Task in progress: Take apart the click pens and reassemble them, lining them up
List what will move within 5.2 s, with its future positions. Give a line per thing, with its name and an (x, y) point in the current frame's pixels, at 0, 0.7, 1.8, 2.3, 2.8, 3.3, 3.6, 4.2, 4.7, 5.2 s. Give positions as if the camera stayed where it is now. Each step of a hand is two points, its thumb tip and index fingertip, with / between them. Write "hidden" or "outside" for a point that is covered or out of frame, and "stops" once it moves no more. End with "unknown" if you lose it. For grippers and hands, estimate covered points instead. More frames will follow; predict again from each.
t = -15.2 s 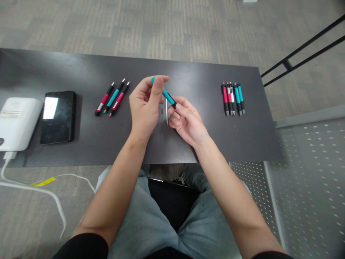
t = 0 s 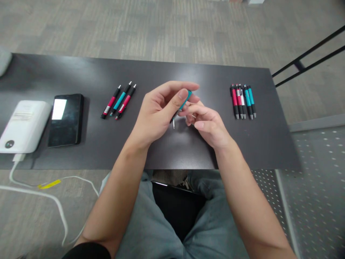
teal pen barrel: (183, 102) (201, 103) (202, 113) (203, 120) stops
white ink refill: (174, 122) (174, 122) (174, 122) (171, 115) (179, 125) (197, 110) (232, 97) (226, 102) (199, 107) (207, 96)
small pen spring: (167, 113) (167, 113) (167, 113) (167, 113) (167, 113) (173, 110) (194, 102) (205, 108) (185, 102) (193, 89)
black pen grip with silver tip: (159, 114) (159, 114) (159, 114) (159, 114) hidden hidden hidden hidden hidden (153, 113)
left hand: (197, 85)/(191, 90) (174, 90)/(169, 91) (160, 113)/(161, 108) (163, 114)/(164, 113) (164, 116)/(161, 110) (167, 109)/(169, 110) (189, 104)/(175, 105) (196, 116)/(179, 109) (189, 111)/(172, 93) (160, 116)/(150, 115)
right hand: (188, 124)/(194, 123) (188, 111)/(196, 109) (206, 105)/(198, 107) (176, 117)/(179, 119) (187, 132)/(187, 134) (192, 120)/(198, 115) (211, 96)/(211, 98) (203, 103)/(207, 104) (185, 108)/(195, 109) (196, 95)/(202, 101)

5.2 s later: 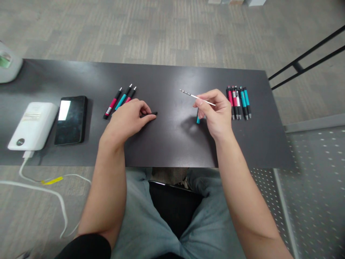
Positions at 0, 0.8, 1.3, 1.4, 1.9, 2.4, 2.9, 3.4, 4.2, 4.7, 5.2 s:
teal pen barrel: (198, 117) (198, 117) (198, 117) (198, 117) (198, 117) (198, 117) (198, 117) (198, 117) (225, 95) (219, 99) (200, 106)
white ink refill: (198, 98) (193, 105) (192, 108) (196, 105) (196, 107) (191, 110) (190, 107) (189, 106) (186, 106) (188, 107) hidden
small pen spring: (184, 91) (177, 102) (176, 108) (178, 106) (179, 107) hidden hidden hidden hidden hidden hidden
black pen grip with silver tip: (152, 114) (163, 105) (166, 107) (167, 107) (168, 107) (176, 111) (178, 110) (178, 113) (174, 110) stops
left hand: (159, 117)/(149, 116) (167, 107)/(163, 106) (171, 109)/(166, 109) (171, 109)/(166, 108) (173, 111)/(167, 109) (176, 114)/(173, 113) (177, 114)/(176, 112) (181, 120)/(177, 116) (177, 114)/(174, 112) stops
right hand: (190, 97)/(197, 102) (183, 106)/(193, 108) (181, 110)/(189, 111) (184, 107)/(192, 109) (184, 109)/(192, 110) (178, 111)/(183, 116) (189, 100)/(193, 106) (188, 106)/(192, 103) (215, 93)/(222, 97) (212, 94)/(220, 97) (193, 108)/(201, 105)

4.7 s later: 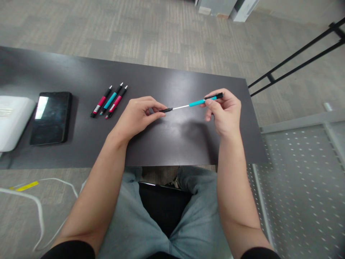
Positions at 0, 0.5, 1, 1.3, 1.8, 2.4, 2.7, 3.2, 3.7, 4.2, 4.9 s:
teal pen barrel: (206, 101) (189, 107) (188, 111) (186, 111) (186, 111) (186, 113) (186, 113) (185, 116) (187, 113) (189, 112) (198, 100)
black pen grip with silver tip: (166, 110) (167, 110) (167, 112) (165, 113) (166, 113) (166, 113) (166, 114) (167, 114) (168, 112) (171, 110) (174, 110)
left hand: (168, 114)/(167, 112) (168, 114)/(168, 112) (170, 115)/(168, 112) (166, 116)/(169, 112) (167, 115)/(169, 112) (170, 116)/(170, 113) (171, 117)/(170, 114) (170, 117)/(170, 115) (171, 114)/(168, 112) (169, 111)/(165, 114) (177, 117)/(170, 114)
right hand: (200, 96)/(207, 99) (183, 109)/(191, 106) (181, 117)/(187, 111) (180, 115)/(184, 112) (177, 114)/(184, 111) (177, 115)/(182, 116) (176, 114)/(183, 116) (175, 116)/(183, 121) (175, 116)/(182, 117) (177, 114)/(184, 118) (207, 88)/(194, 96)

